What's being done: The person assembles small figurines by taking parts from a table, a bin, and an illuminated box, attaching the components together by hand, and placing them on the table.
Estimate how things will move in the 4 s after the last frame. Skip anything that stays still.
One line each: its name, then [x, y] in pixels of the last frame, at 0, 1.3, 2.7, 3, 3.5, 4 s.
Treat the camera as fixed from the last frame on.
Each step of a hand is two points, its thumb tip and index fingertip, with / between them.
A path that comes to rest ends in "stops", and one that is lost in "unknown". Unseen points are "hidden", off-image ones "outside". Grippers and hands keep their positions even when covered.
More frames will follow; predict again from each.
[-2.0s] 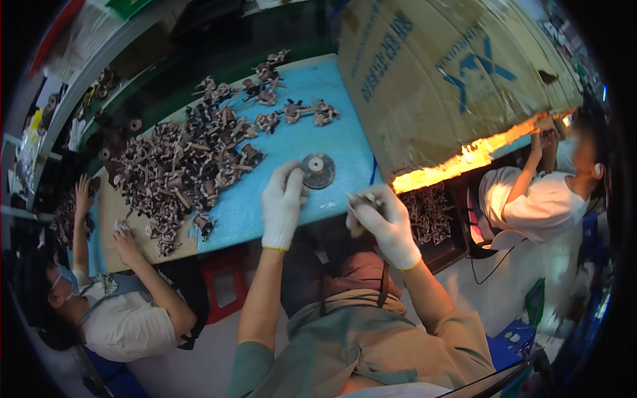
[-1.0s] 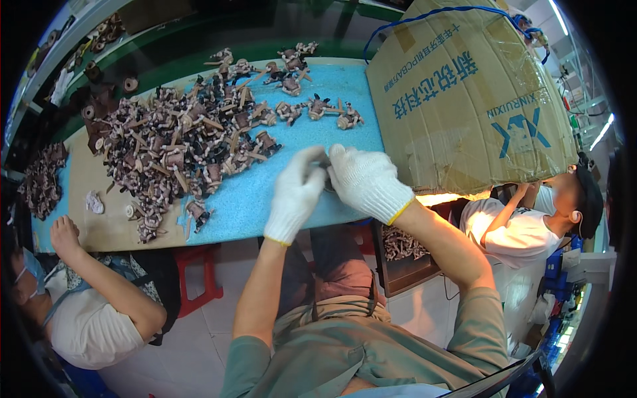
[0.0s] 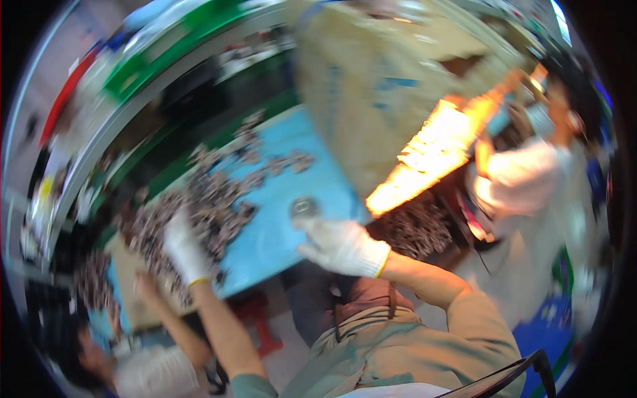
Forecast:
small brown figurine: hidden hidden hidden [419, 245] [319, 254] [320, 187]
left hand: [183, 214]/[190, 209] [277, 214]/[276, 207] [306, 208]/[295, 202] [308, 209]/[292, 201] [321, 260]/[319, 247] [310, 220]/[300, 211]
right hand: [304, 248]/[301, 221] [391, 213]/[389, 216] [399, 233]/[403, 218] [425, 245]/[413, 235] [320, 262]/[312, 243] [312, 196]/[321, 182]

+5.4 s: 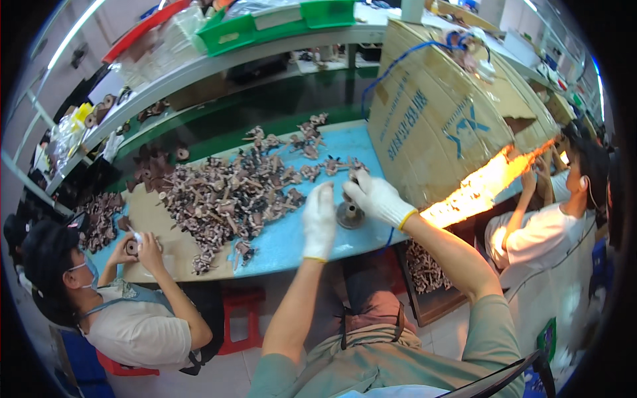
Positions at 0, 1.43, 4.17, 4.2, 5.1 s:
left hand: [329, 188]/[335, 185] [332, 222]/[330, 212] [354, 220]/[343, 203] [356, 219]/[345, 201] [348, 189]/[355, 188]
right hand: [349, 192]/[356, 185] [416, 246]/[418, 240] [359, 199]/[369, 194] [358, 198]/[369, 193] [360, 212]/[363, 207]

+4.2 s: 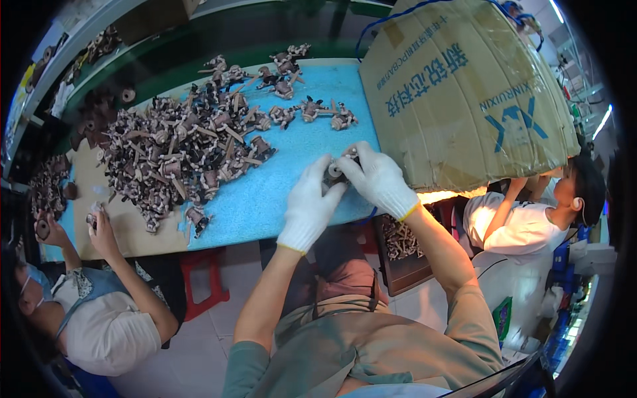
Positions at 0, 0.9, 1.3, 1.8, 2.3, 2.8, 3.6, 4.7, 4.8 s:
small brown figurine: [349, 157] [342, 143] [339, 138] [290, 139] hidden hidden hidden hidden [259, 84]
small brown figurine: hidden hidden hidden hidden hidden hidden hidden [418, 257] [395, 252]
round beige figurine base: [334, 170] hidden hidden hidden hidden hidden hidden hidden [255, 86]
left hand: [335, 183]/[323, 158] [329, 147]/[338, 144] [317, 143]/[325, 145] [299, 138]/[300, 130] [304, 168]/[297, 156] [312, 190]/[308, 178] [324, 164]/[324, 162] [335, 177]/[327, 161] [336, 179]/[328, 163]
right hand: [341, 160]/[354, 152] [340, 173]/[343, 167] [347, 140]/[350, 137] [326, 181]/[331, 162] [424, 126]/[425, 125] [433, 184]/[428, 184] [349, 210]/[347, 192] [432, 239]/[419, 252] [411, 227]/[398, 245]

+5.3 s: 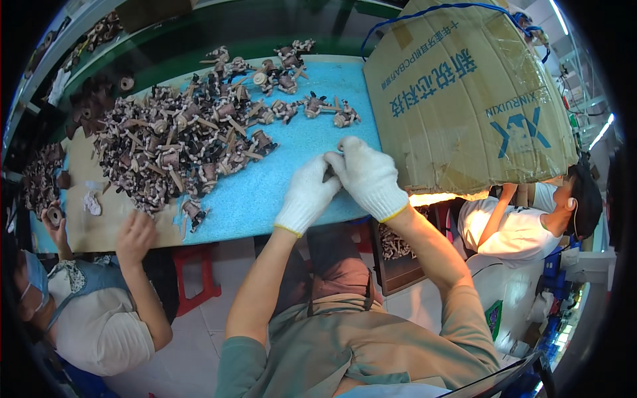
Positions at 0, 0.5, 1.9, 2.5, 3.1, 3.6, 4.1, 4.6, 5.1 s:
small brown figurine: hidden hidden hidden hidden hidden hidden [419, 246] [367, 232] [347, 160]
left hand: [340, 178]/[333, 168] [347, 144]/[347, 136] [294, 168]/[284, 158] [322, 180]/[321, 155] [323, 161]/[321, 160] [318, 156]/[313, 156] [311, 154]/[306, 148] [359, 232]/[357, 218] [337, 177]/[328, 156]
right hand: [329, 153]/[347, 150] [328, 167]/[334, 156] [439, 135]/[439, 137] [361, 214]/[355, 205] [343, 220]/[339, 205] [408, 234]/[413, 230] [424, 243]/[420, 238] [376, 245]/[363, 220] [344, 165]/[354, 147]

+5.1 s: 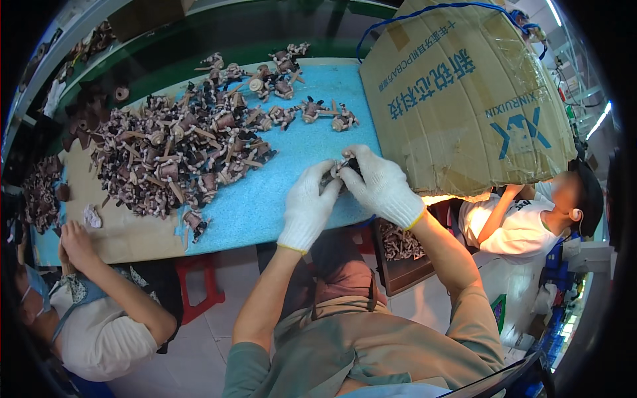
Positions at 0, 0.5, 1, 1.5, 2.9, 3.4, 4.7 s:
small brown figurine: [347, 164] [348, 156] [348, 147] [221, 121] hidden hidden hidden
left hand: [337, 182]/[328, 161] [328, 162]/[319, 143] [328, 150]/[332, 143] [213, 118]/[211, 107] [321, 173]/[325, 162] [322, 166]/[321, 164] [336, 184]/[326, 165]
right hand: [344, 170]/[354, 151] [344, 170]/[350, 162] [336, 164]/[341, 153] [323, 205]/[322, 175] [333, 180]/[333, 171] [344, 227]/[348, 219] [399, 228]/[391, 230]

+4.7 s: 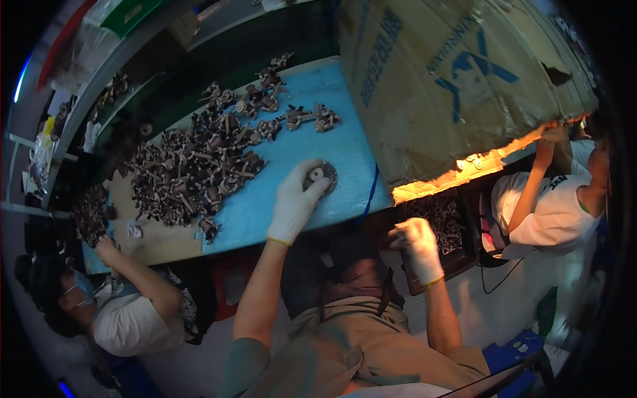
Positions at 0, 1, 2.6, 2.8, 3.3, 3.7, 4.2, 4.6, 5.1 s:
left hand: [325, 182]/[318, 165] [324, 146]/[331, 143] [243, 173]/[238, 161] [280, 198]/[278, 188] [307, 201]/[308, 186] [304, 176]/[311, 166] [311, 166]/[312, 161] [312, 164]/[312, 162] [310, 216]/[317, 208]
right hand: [408, 221]/[403, 224] [340, 181]/[340, 173] [455, 123]/[461, 121] [452, 116]/[458, 115] [401, 207]/[402, 205] [318, 180]/[315, 171] [380, 246]/[376, 237] [409, 220]/[419, 216] [415, 240]/[411, 238]

